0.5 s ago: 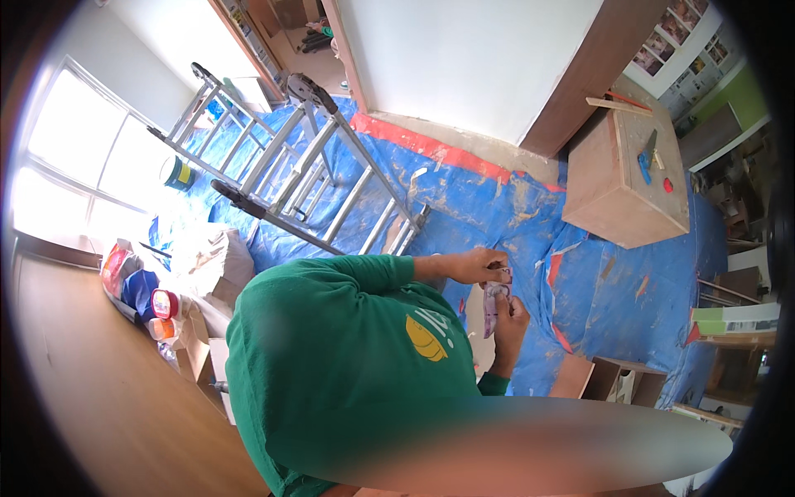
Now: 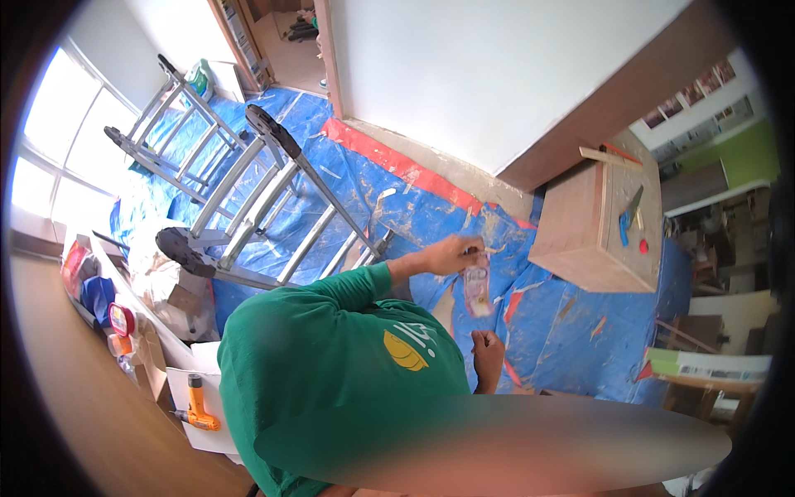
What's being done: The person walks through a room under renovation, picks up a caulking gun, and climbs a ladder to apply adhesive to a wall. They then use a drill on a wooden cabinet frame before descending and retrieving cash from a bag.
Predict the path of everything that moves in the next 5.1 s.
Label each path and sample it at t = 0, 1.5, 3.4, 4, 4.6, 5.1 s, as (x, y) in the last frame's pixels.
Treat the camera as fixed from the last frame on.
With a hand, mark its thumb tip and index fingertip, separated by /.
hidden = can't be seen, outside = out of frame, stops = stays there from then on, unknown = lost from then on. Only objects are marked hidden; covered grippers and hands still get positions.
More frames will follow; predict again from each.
pink banknotes: (476, 286) (424, 91) (304, 56) (297, 46) (288, 31) (286, 31)
left hand: (483, 264)/(479, 260) (419, 91)/(405, 92) (303, 51)/(305, 54) (299, 44)/(304, 44) (293, 28)/(295, 30) (289, 28)/(293, 30)
right hand: (475, 334)/(475, 338) (429, 83)/(429, 90) outside outside outside outside

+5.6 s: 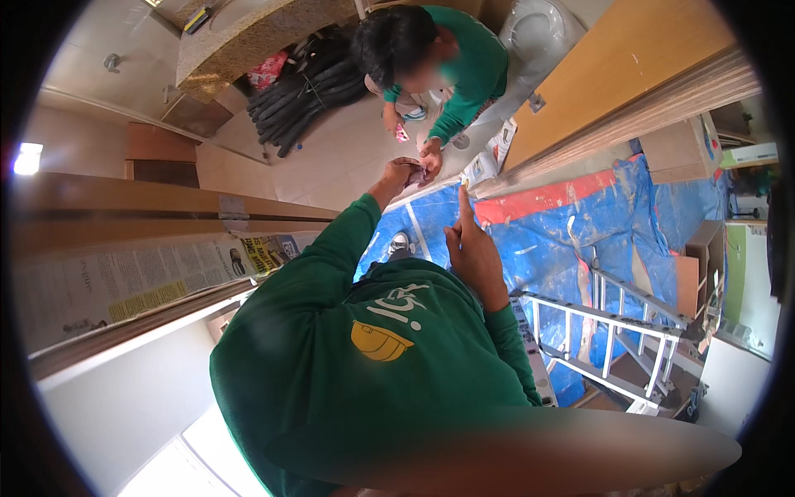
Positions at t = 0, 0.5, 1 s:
right hand: (452, 232)/(469, 189) (449, 225)/(461, 184) (475, 271)/(494, 252)

